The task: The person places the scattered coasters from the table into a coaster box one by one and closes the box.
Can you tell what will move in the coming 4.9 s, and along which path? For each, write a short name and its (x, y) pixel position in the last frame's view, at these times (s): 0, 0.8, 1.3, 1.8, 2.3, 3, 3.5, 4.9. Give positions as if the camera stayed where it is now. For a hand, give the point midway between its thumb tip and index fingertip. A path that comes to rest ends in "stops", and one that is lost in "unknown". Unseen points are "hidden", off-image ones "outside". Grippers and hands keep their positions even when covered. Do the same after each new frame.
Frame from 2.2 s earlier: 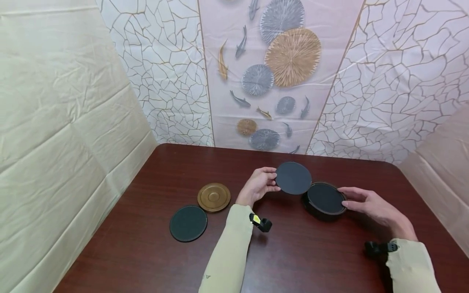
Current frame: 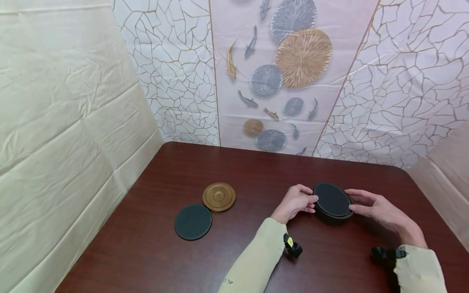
left hand: (319, 195) (310, 190) (298, 187) (280, 184) (264, 186) (234, 196) (208, 204) (200, 203)

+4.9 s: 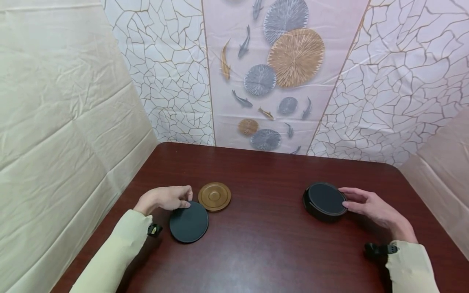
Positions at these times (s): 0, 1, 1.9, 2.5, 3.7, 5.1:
dark green-black round coaster: (189, 221) (221, 193) (253, 163) (275, 168) (309, 180) (325, 194)
left hand: (195, 203) (216, 180) (242, 162) (263, 166) (296, 178) (314, 190)

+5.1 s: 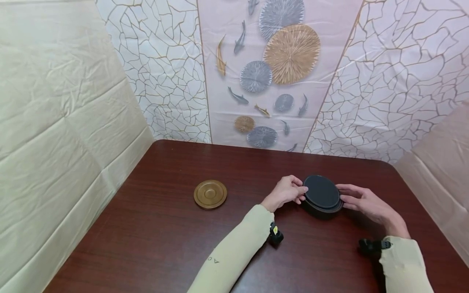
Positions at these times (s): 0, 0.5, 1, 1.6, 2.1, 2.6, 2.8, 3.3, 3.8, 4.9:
left hand: (309, 188) (309, 192) (301, 187) (271, 180) (255, 180) (232, 181) (224, 183) (214, 181) stops

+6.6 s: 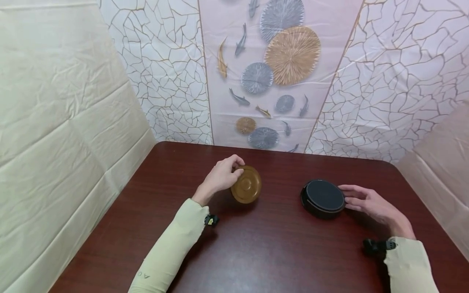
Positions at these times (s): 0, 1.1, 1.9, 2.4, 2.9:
brown round wooden coaster: (246, 184) (294, 181) (307, 185) (316, 188) (324, 191)
left hand: (248, 168) (288, 166) (298, 172) (307, 175) (313, 181)

